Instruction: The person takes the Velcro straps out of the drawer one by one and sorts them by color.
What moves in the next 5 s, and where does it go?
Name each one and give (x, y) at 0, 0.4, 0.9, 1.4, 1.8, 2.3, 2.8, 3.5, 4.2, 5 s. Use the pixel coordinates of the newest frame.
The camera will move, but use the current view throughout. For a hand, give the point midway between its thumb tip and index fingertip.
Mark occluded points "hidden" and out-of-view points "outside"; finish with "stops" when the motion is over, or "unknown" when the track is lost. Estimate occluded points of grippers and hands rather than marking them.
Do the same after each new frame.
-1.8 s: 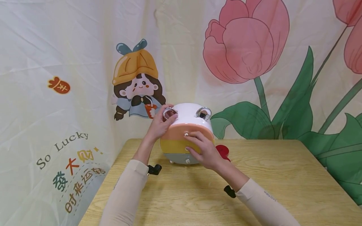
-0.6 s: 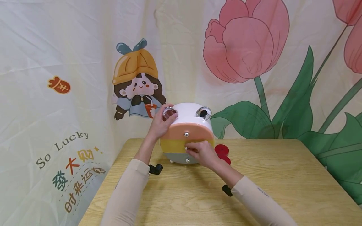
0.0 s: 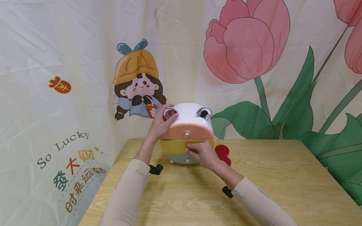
yellow drawer: (187, 147) (187, 148) (186, 150) (187, 152) (187, 153) (187, 156) (187, 157) stops
right hand: (176, 150) (176, 153) (176, 156) (176, 160) (176, 162) (177, 166) (178, 170) (177, 173) (174, 162) (188, 156)

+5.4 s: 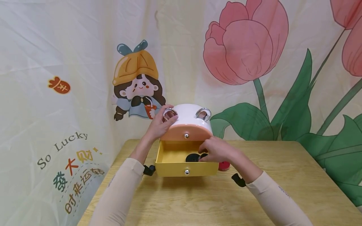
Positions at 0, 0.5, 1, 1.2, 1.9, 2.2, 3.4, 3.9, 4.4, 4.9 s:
black Velcro strap roll: (204, 156) (202, 155) (199, 152) (198, 150) (198, 142) (199, 137) (217, 129) (222, 129) (226, 133) (229, 138)
right hand: (190, 158) (190, 161) (185, 155) (183, 152) (185, 141) (187, 137) (204, 127) (209, 128) (214, 132) (217, 136)

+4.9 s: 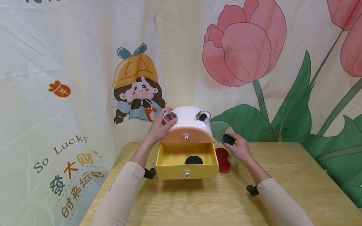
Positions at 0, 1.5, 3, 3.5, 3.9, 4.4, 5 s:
black Velcro strap roll: (228, 139) (234, 150) (236, 154) stops
right hand: (217, 138) (222, 149) (212, 133) (199, 132) (193, 135) (185, 146) (182, 157)

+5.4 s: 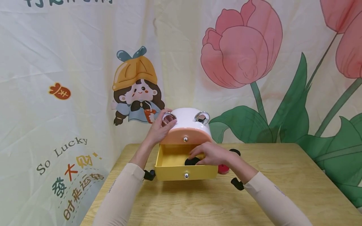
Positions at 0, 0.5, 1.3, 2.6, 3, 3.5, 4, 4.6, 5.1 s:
black Velcro strap roll: (192, 162) (192, 162) (192, 161) (204, 145) (211, 142) (218, 141) (226, 143) (231, 150) (234, 157)
right hand: (183, 162) (182, 164) (182, 162) (196, 148) (203, 144) (210, 144) (216, 146) (220, 152) (223, 159)

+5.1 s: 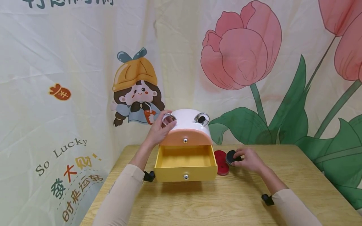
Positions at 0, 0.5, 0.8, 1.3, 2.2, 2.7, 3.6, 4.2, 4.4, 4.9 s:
black Velcro strap roll: (234, 158) (236, 163) (236, 165) stops
right hand: (222, 160) (225, 164) (224, 167) (226, 169) (225, 168) (225, 165) (210, 148) (201, 150) (198, 153) (186, 162)

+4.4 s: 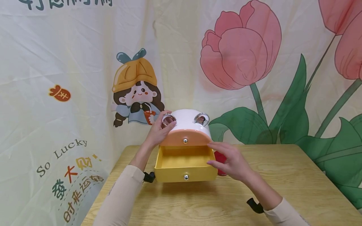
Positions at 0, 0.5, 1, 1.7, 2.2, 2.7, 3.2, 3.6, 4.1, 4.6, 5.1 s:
yellow drawer: (186, 165) (186, 165) (186, 165) (186, 165) (186, 165) (186, 164) (186, 160) (185, 158) (186, 156) stops
right hand: (198, 153) (186, 162) (180, 169) (175, 178) (175, 179) (175, 176) (175, 168) (174, 164) (175, 159) (175, 157) (175, 155)

